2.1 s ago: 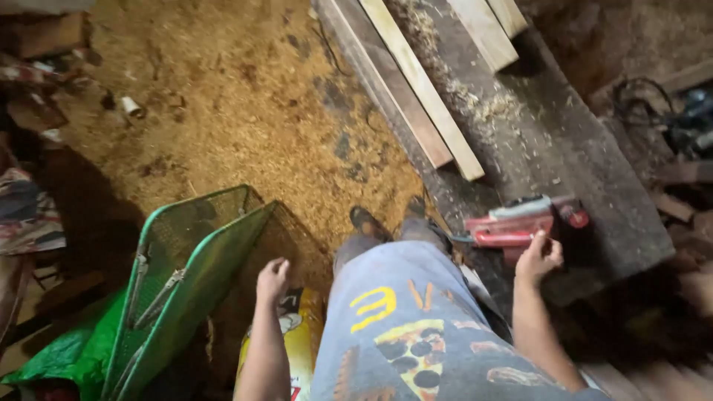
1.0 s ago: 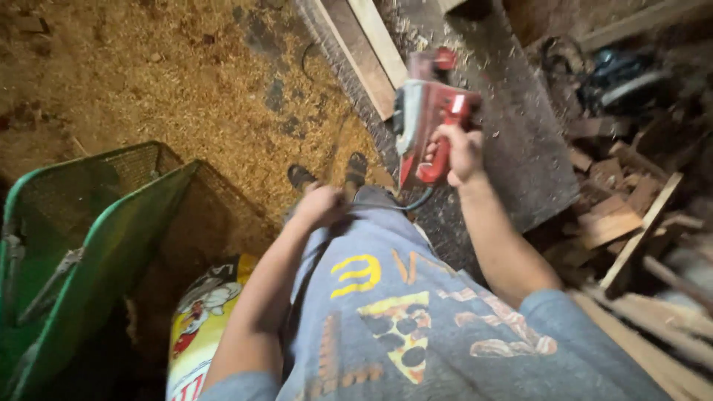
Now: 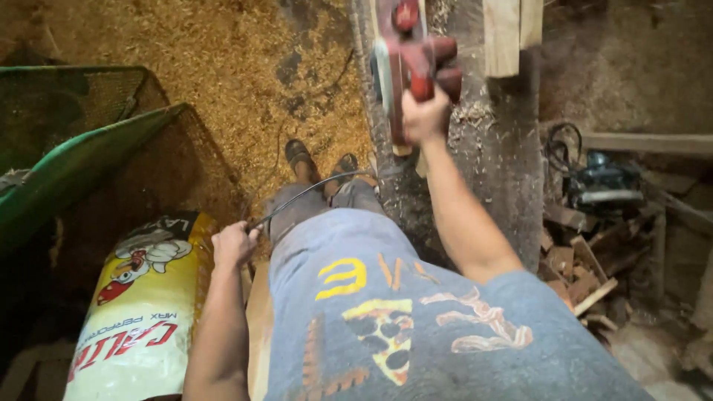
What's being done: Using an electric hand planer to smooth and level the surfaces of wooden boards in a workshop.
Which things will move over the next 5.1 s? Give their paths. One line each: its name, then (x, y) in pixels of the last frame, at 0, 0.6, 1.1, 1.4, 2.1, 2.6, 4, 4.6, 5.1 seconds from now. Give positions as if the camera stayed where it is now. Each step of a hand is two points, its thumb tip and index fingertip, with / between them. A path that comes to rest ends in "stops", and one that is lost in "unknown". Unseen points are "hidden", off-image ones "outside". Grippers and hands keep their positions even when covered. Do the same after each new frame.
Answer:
red electric hand planer: (414, 67) (427, 167) (412, 54) (390, 36) (419, 140) (395, 40) (412, 38) (422, 156) (388, 38)
black power cord: (306, 189) (315, 206) (309, 171) (310, 138) (323, 188) (324, 141) (316, 161) (340, 197) (311, 145)
left hand: (258, 230)/(251, 234) (276, 210)/(268, 210) (254, 190)/(245, 191) (266, 178)/(256, 185) (280, 185)/(275, 185) (279, 189)/(268, 194) (282, 178)/(271, 185) (303, 190)/(294, 188) (288, 168)/(277, 176)
right hand: (404, 94)/(409, 96) (421, 205)/(431, 203) (405, 91)/(411, 90) (382, 26)/(384, 39) (416, 180)/(422, 179) (391, 19)/(387, 32) (399, 47)/(408, 54) (419, 191)/(426, 188) (400, 20)/(402, 18)

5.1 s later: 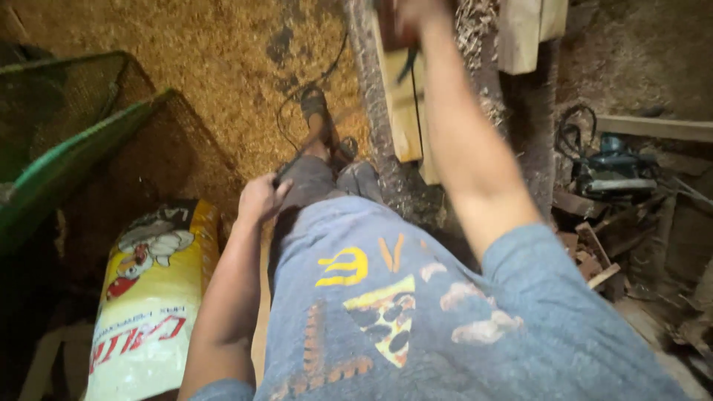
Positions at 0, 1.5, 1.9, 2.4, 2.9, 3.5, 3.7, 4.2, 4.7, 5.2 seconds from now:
red electric hand planer: (394, 18) (405, 38) (438, 196) (432, 60) (437, 176) (429, 43) (405, 44) (437, 195) (423, 48) outside
black power cord: (312, 143) (331, 141) (358, 214) (336, 189) (347, 212) (335, 170) (346, 131) (357, 212) (339, 170) (300, 142)
left hand: (290, 180)/(278, 187) (299, 179)/(288, 182) (318, 205)/(309, 201) (303, 194)/(290, 198) (314, 209)/(308, 204) (295, 190)/(286, 192) (300, 180)/(290, 187) (323, 208)/(315, 201) (295, 189)/(286, 190) (248, 174)/(240, 173)
right hand: outside (416, 28)/(415, 37) (433, 230)/(439, 231) (421, 92)/(425, 101) (430, 209)/(443, 205) (418, 78)/(425, 76) (421, 30)/(415, 39) (426, 230)/(435, 236) (420, 90)/(424, 91) outside

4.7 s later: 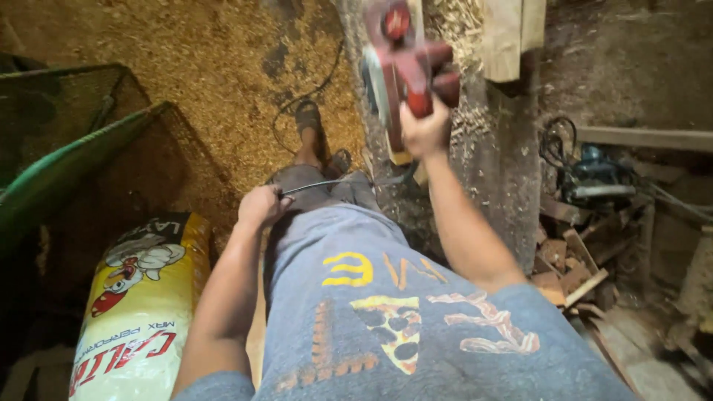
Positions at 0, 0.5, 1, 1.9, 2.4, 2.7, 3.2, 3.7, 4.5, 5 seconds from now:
red electric hand planer: (408, 69) (402, 3) (408, 72) outside (406, 15) outside outside outside outside outside
black power cord: (332, 182) (295, 156) (291, 162) outside (287, 29) (285, 20) outside outside outside outside
left hand: (290, 199)/(281, 201) (245, 185)/(237, 185) (221, 174)/(213, 167) outside (232, 4)/(225, 3) outside outside outside outside outside
right hand: (407, 106)/(410, 106) outside/(412, 6) (402, 110)/(409, 112) outside (395, 61)/(410, 58) (388, 8)/(402, 5) outside outside outside outside

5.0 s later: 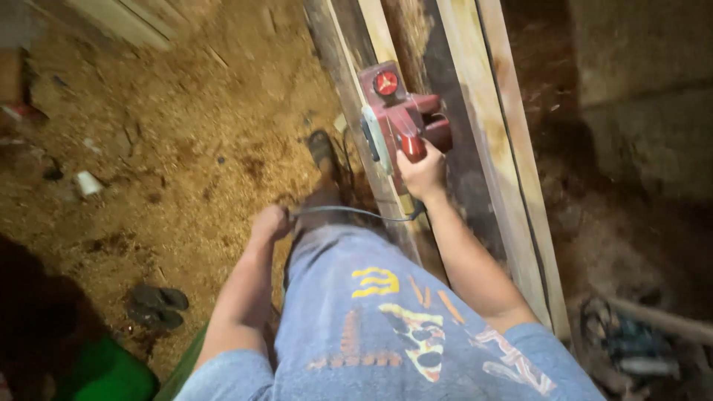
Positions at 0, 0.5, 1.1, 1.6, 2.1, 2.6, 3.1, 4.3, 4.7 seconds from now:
red electric hand planer: (401, 120) outside (399, 134) outside outside (394, 121) outside (395, 111) outside
black power cord: (348, 209) (295, 60) (326, 165) (312, 113) (313, 126) (331, 156) (289, 90) (343, 189) (323, 131)
left hand: (293, 220)/(289, 219) (260, 129)/(259, 142) (286, 147)/(280, 148) (252, 128)/(248, 136) (260, 139)/(255, 143) (295, 142)/(293, 142) (263, 118)/(258, 126) (297, 192)/(292, 192) (278, 159)/(273, 168)
right hand: (401, 150)/(407, 150) outside (397, 167)/(408, 161) outside (353, 15)/(358, 6) (390, 159)/(401, 152) outside (391, 149)/(398, 146) outside

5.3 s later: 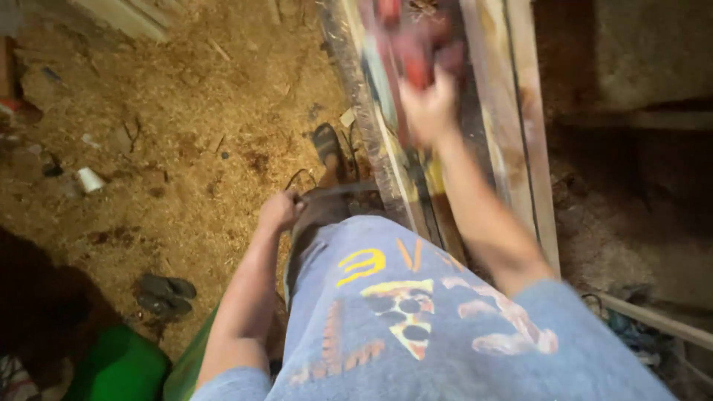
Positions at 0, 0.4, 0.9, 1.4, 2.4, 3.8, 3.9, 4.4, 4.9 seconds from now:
red electric hand planer: (408, 50) (447, 245) (422, 136) outside (452, 261) outside (404, 28) (455, 268) (436, 173)
black power cord: (351, 189) (383, 261) (368, 220) (348, 116) (394, 270) (355, 125) (353, 175) (389, 268) (376, 228)
left hand: (308, 201)/(303, 204) (358, 251)/(351, 241) (323, 224)/(317, 221) (318, 171)/(314, 170) (368, 258)/(360, 250) (318, 167)/(315, 172) (317, 188)/(314, 188) (367, 260)/(360, 250) (337, 231)/(329, 225)
right hand: (402, 83)/(410, 80) (443, 278)/(453, 270) (420, 173)/(427, 172) outside (447, 295)/(459, 289) outside (395, 62)/(402, 62) (452, 302)/(463, 295) (432, 209)/(439, 206)

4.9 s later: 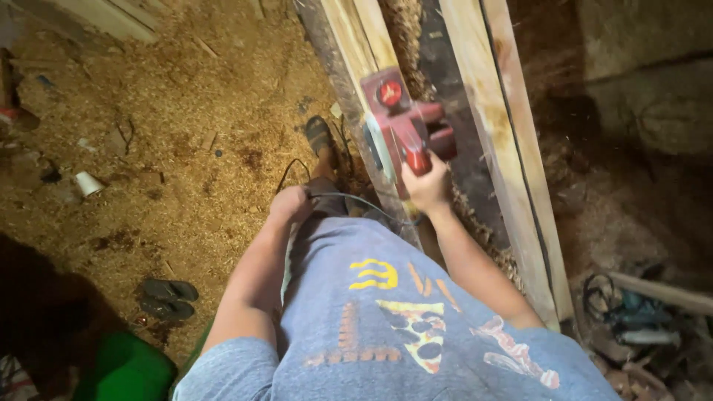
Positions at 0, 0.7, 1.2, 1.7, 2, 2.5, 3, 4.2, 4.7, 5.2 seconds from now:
red electric hand planer: (405, 128) outside (375, 47) (428, 203) (404, 139) outside outside (438, 131) (386, 114) (389, 114)
black power cord: (356, 199) (336, 110) (344, 184) (371, 228) (356, 210) (343, 156) (322, 67) (429, 234) hidden hidden
left hand: (316, 204)/(309, 200) (297, 131)/(292, 139) (301, 177)/(295, 176) (346, 225)/(338, 218) (326, 207)/(317, 207) (294, 153)/(289, 160) (287, 104)/(281, 105) (268, 17)/(277, 16) (365, 16)/(367, 10) (383, 90)/(371, 86)
right hand: (405, 166)/(412, 163) outside (377, 86)/(382, 82) (425, 241)/(435, 235) (403, 177)/(411, 176) (346, 17)/(354, 15) outside (393, 162)/(408, 151) (337, 174)/(361, 159) (338, 184)/(352, 171)

